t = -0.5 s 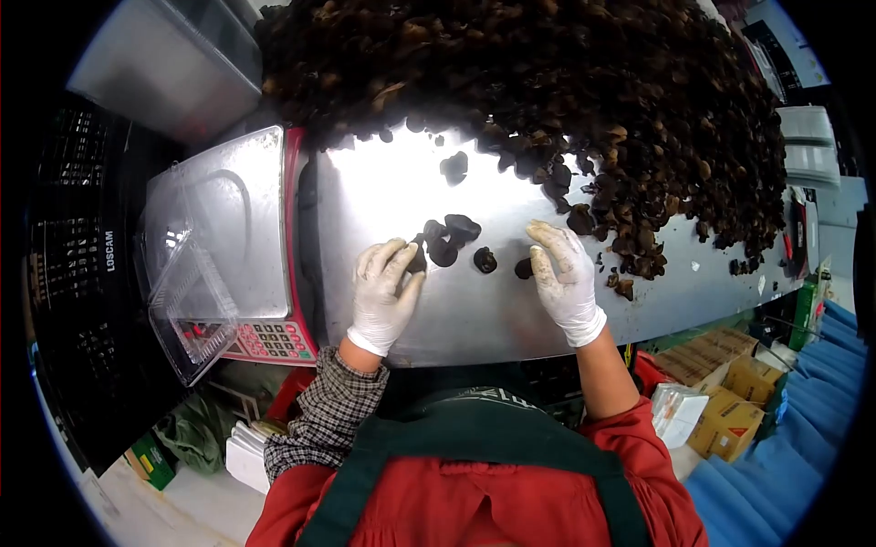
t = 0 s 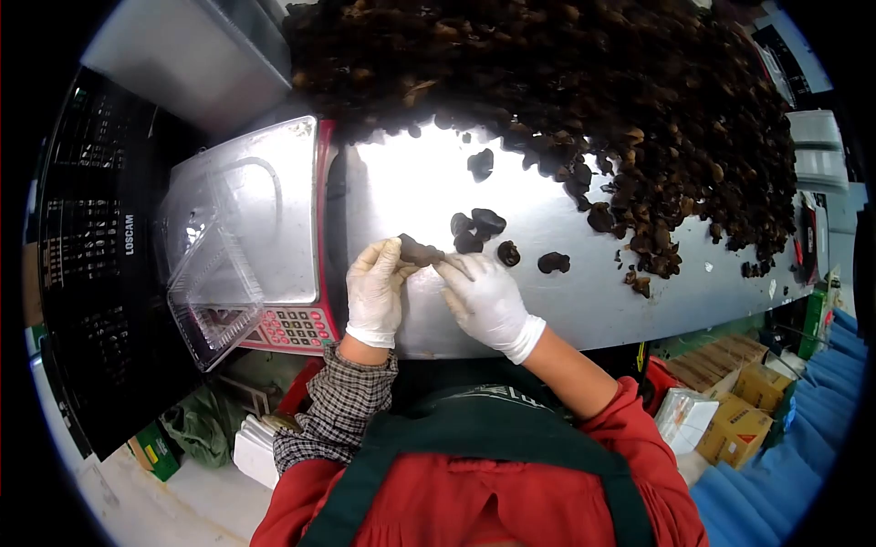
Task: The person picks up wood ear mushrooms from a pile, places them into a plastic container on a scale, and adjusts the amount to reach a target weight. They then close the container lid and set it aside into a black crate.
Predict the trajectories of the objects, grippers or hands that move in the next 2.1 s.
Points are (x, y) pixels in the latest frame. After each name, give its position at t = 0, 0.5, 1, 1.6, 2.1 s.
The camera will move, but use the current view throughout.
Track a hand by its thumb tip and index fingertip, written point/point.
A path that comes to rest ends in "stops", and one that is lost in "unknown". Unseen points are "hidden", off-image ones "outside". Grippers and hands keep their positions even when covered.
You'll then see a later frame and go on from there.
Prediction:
flat brown wood ear mushroom: (420, 252) (453, 266) (466, 273) hidden hidden
small clump of dark wood ear mushrooms: (475, 230) (475, 230) (481, 255) (480, 265) (480, 265)
handful of wood ear mushroom pieces: hidden hidden hidden (497, 184) (505, 212)
left hand: (392, 240)/(403, 242) (445, 250)/(450, 255) (474, 298)/(459, 243) (474, 182)/(474, 172) (513, 219)/(510, 190)
right hand: (448, 289)/(440, 265) (594, 365)/(590, 352) (514, 280)/(502, 241) (536, 292)/(519, 262) (539, 288)/(534, 248)

